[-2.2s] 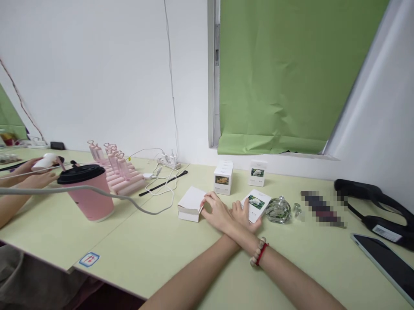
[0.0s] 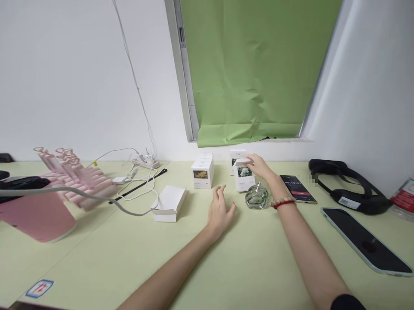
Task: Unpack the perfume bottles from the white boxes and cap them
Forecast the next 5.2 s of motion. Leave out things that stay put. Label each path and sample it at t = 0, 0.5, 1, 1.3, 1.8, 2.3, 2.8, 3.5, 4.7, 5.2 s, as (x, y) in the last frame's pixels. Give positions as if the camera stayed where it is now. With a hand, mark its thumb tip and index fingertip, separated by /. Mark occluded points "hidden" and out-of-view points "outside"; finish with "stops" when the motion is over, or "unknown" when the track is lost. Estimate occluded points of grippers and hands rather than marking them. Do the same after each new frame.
white perfume box with dark green flower picture: (245, 175) (243, 171) (240, 168) stops
left hand: (232, 203)/(227, 186) (239, 212)/(237, 197) (238, 210)/(239, 200) (239, 211)/(240, 201) (238, 212)/(240, 205) (238, 213)/(240, 206) (238, 213)/(240, 206) (238, 213)/(240, 207) (237, 212)/(239, 205) (235, 210)/(235, 204)
right hand: (248, 163)/(243, 159) (250, 161)/(247, 158) (245, 159)/(247, 158) (243, 160)/(246, 160) (243, 161)/(245, 159) (243, 161)/(245, 159) (242, 162)/(245, 161) (244, 163)/(246, 160) (256, 154)/(255, 146) (211, 185)/(203, 170)

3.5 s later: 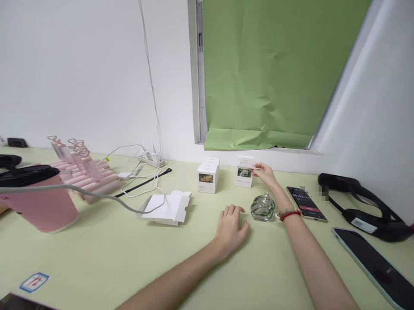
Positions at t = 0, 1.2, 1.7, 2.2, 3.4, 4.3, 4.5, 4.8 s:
white perfume box with orange picture: (206, 181) (206, 181) (206, 181) (206, 181) (206, 182) (218, 186) (224, 194) (226, 198)
left hand: (243, 222)/(246, 215) (242, 221)/(245, 214) (240, 219)/(240, 212) (222, 204)/(213, 190) (213, 193)/(194, 184) (217, 192)/(211, 187) (220, 198)/(219, 194) (225, 206)/(224, 203)
right hand: (252, 170)/(254, 167) (265, 162)/(265, 153) (217, 189)/(210, 173) (215, 190)/(212, 172) (209, 197)/(211, 182) (221, 189)/(219, 181) (228, 190)/(221, 190) (231, 193)/(224, 195)

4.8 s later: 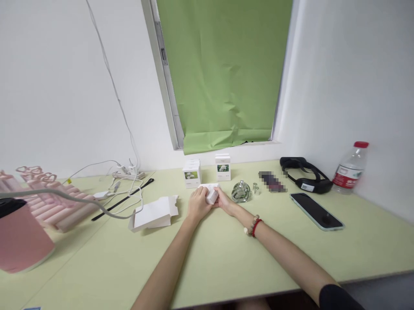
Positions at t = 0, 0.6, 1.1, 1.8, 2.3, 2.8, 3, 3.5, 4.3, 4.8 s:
left hand: (210, 200)/(208, 197) (210, 200)/(208, 198) (210, 200)/(208, 199) (211, 199)/(211, 196) (212, 200)/(211, 188) (212, 200)/(210, 186) (209, 200)/(207, 186) (209, 194)/(211, 191) (205, 194)/(206, 193) (206, 193)/(206, 193)
right hand: (213, 188)/(208, 191) (213, 191)/(208, 194) (215, 189)/(207, 194) (213, 190)/(221, 186) (213, 191)/(220, 187) (212, 191)/(220, 187) (216, 189)/(221, 189) (214, 194)/(211, 186) (217, 196)/(209, 187) (215, 190)/(213, 193)

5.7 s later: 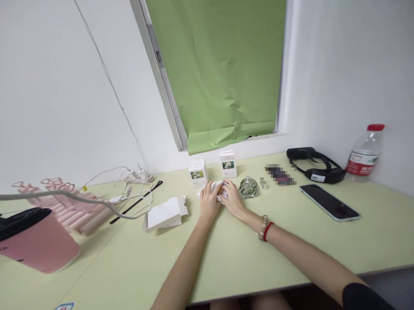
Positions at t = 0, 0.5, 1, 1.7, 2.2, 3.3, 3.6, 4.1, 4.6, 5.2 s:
white perfume box with orange picture: (213, 191) (214, 190) (213, 192) (205, 191) (206, 190) (210, 192) stops
amber perfume cap: (220, 190) (222, 189) (223, 191) (226, 190) (226, 188) hidden hidden hidden (228, 205) (228, 205)
right hand: (219, 193)/(218, 190) (220, 191)/(220, 189) (220, 194)/(220, 192) (223, 191)/(224, 191) (226, 192)/(224, 188) (224, 190)/(224, 186) (220, 198)/(220, 197) (220, 197)/(222, 196) (222, 195)/(222, 195) (259, 175)/(258, 172)

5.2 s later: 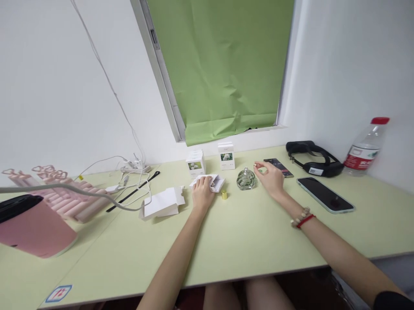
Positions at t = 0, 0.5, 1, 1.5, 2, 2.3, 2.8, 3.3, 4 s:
amber perfume cap: (224, 195) (224, 195) (224, 195) (224, 195) (224, 195) (236, 195) (253, 188) (265, 183) (263, 179)
right hand: (257, 167)/(256, 164) (259, 178)/(257, 176) (264, 185)/(260, 185) (261, 174)/(257, 170) (228, 207)/(218, 196) (232, 196)/(231, 196) (258, 199)/(259, 201) (265, 189)/(265, 176) (262, 182)/(264, 170)

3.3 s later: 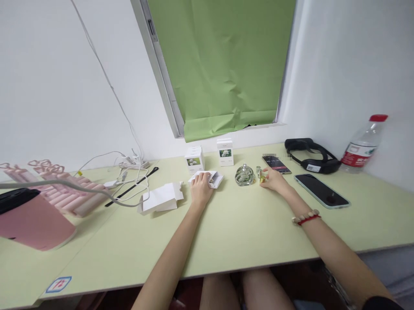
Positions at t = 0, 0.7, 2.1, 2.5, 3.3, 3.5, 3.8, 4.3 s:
white perfume box with orange picture: (206, 179) (205, 179) (215, 185) (216, 185) (218, 186) (218, 187) (225, 191) (220, 191)
left hand: (209, 182)/(209, 175) (210, 182)/(210, 175) (225, 190)/(230, 190) (228, 193)/(232, 193) (231, 195)/(231, 195) (233, 203)/(232, 187) (229, 197)/(231, 182) (230, 197)/(235, 185)
right hand: (262, 185)/(262, 172) (260, 178)/(262, 166) (228, 193)/(227, 188) (228, 191)/(226, 189) (226, 193)/(228, 193) (226, 195)/(230, 197) (231, 199)/(236, 200) (233, 199)/(232, 198)

